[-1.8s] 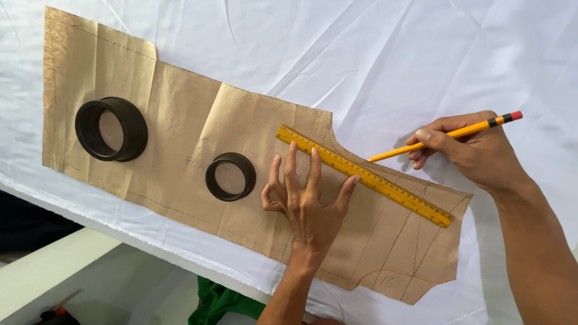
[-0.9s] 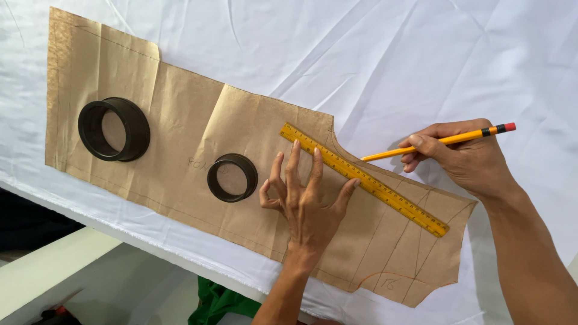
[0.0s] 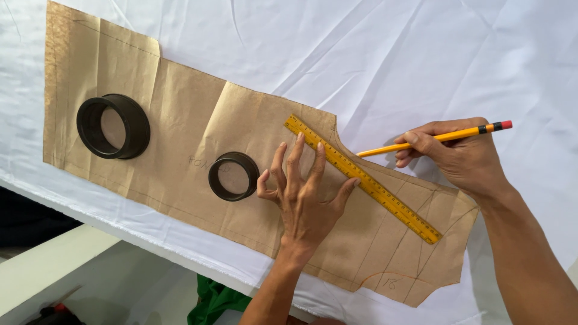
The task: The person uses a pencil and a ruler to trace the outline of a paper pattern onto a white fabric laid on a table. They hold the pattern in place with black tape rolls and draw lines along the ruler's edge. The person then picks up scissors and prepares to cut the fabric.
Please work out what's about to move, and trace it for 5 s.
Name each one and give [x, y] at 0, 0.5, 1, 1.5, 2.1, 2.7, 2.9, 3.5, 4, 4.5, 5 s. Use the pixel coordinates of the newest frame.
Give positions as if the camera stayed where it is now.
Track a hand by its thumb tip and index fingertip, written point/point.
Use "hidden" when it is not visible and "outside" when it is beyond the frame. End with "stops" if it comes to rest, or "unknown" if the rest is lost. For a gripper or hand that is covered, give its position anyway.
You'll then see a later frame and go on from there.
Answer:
yellow ruler: [363, 180] [354, 179] [349, 178] [345, 177] [341, 179] [335, 177] [333, 177] [330, 177] [328, 175] [322, 173] [322, 172]
yellow pencil with red eraser: [433, 139] [435, 146] [432, 147] [428, 138] [424, 137] [423, 133] [423, 132] [422, 130] [423, 131] [420, 135] [421, 139]
left hand: [358, 176]/[325, 149] [351, 176]/[325, 143] [347, 177]/[328, 140] [341, 178]/[328, 140] [336, 180]/[329, 140] [330, 178]/[328, 138] [325, 180]/[327, 137] [324, 181]/[328, 138] [323, 178]/[329, 139] [316, 173]/[326, 134] [315, 173]/[325, 134]
right hand: [407, 132]/[397, 140] [406, 145]/[396, 144] [403, 143]/[393, 143] [399, 133]/[389, 134] [393, 135]/[388, 137] [390, 132]/[383, 131] [391, 132]/[383, 132] [392, 125]/[386, 128] [394, 126]/[387, 126] [396, 127]/[388, 129] [397, 129]/[390, 132]

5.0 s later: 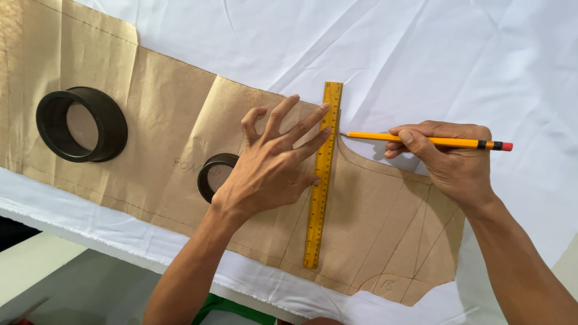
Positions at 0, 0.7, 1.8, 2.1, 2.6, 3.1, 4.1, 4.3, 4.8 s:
yellow ruler: [322, 175] [321, 174] [321, 177] [322, 179] [321, 182] [325, 183] [358, 215] [475, 297] outside
yellow pencil with red eraser: [427, 141] [427, 132] [427, 132] [422, 134] [517, 188] [568, 308] outside outside outside
left hand: [314, 175]/[327, 135] [311, 172]/[327, 133] [306, 171]/[324, 134] [310, 175]/[327, 135] [309, 178]/[327, 137] [343, 192]/[333, 164] [367, 221]/[349, 244] [486, 316]/outside outside
right hand: [402, 131]/[394, 133] [404, 117]/[396, 122] [407, 115]/[398, 118] [406, 114]/[397, 116] [509, 169]/[497, 162] unknown

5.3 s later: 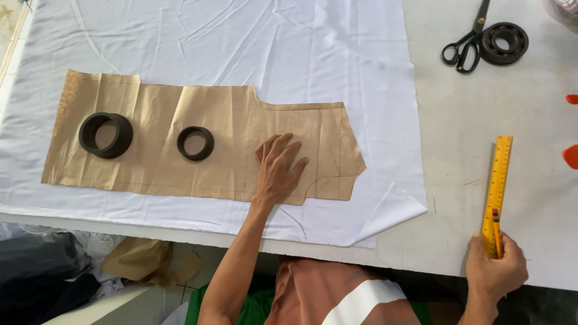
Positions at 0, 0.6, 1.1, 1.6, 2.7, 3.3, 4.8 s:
yellow ruler: [497, 196] [486, 200] [487, 210] stops
yellow pencil with red eraser: [497, 235] [488, 233] [427, 218] [446, 239] [440, 233] [444, 233] [447, 234]
brown paper pattern: [212, 143] [212, 143] [212, 143] [212, 143] [209, 144] [185, 141] [193, 143]
left hand: [306, 159]/[301, 147] [306, 159]/[302, 146] [308, 161]/[304, 148] [308, 161]/[304, 146] [321, 161]/[316, 164] [160, 160]/[161, 167] [251, 164]/[248, 158]
right hand: [478, 233]/[497, 234] [484, 228]/[494, 220] [427, 225]/[431, 213] [439, 238]/[445, 235] [437, 232]/[438, 237] stops

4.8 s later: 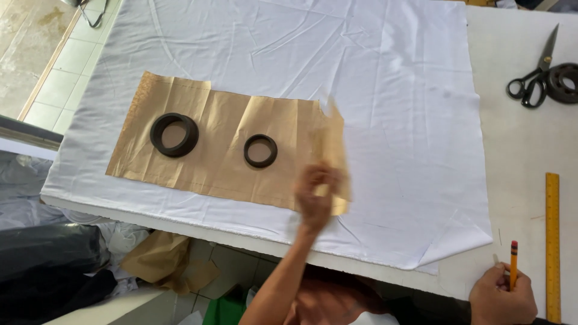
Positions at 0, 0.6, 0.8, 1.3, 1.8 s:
yellow pencil with red eraser: [513, 266] [515, 267] [520, 264] [471, 133] [358, 87]
brown paper pattern: [262, 151] [275, 153] stops
left hand: [334, 177]/[331, 171] [326, 128]/[324, 118] [315, 114]/[316, 103] stops
right hand: [500, 263]/[505, 269] [501, 265]/[504, 271] [511, 262]/[502, 265] [430, 126]/[442, 125] [328, 94]/[330, 91]

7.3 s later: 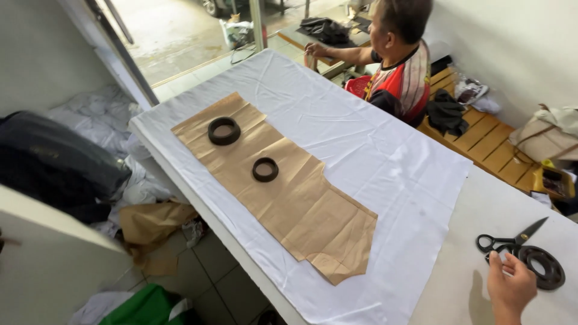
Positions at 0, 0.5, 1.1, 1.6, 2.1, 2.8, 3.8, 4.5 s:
black-handled tailor's scissors: [515, 242] [503, 242] [512, 265] outside outside outside outside outside
white fabric: [330, 162] [330, 162] [330, 162] [330, 162] [330, 162] [315, 168] [314, 158] [314, 158]
right hand: [492, 253]/[504, 255] [472, 240]/[492, 256] [504, 276]/[506, 275] outside outside outside outside outside

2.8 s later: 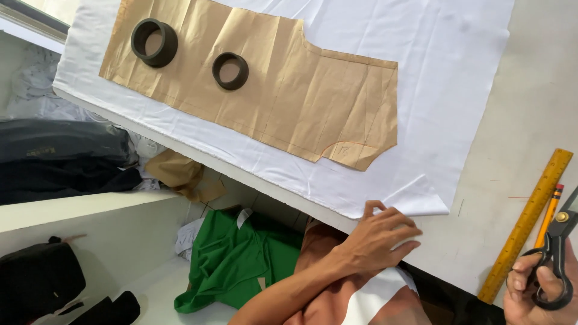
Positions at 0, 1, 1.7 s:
brown paper pattern: [250, 77] [250, 77] [246, 65]
black-handled tailor's scissors: [562, 227] [516, 258] [412, 254]
white fabric: [294, 32] [289, 14] [289, 14]
left hand: [417, 241]/[419, 229] [371, 179]/[380, 131] [316, 94]/[317, 88]
right hand: [542, 266]/[559, 232] [494, 287]/[511, 256] [386, 285]/[418, 270]

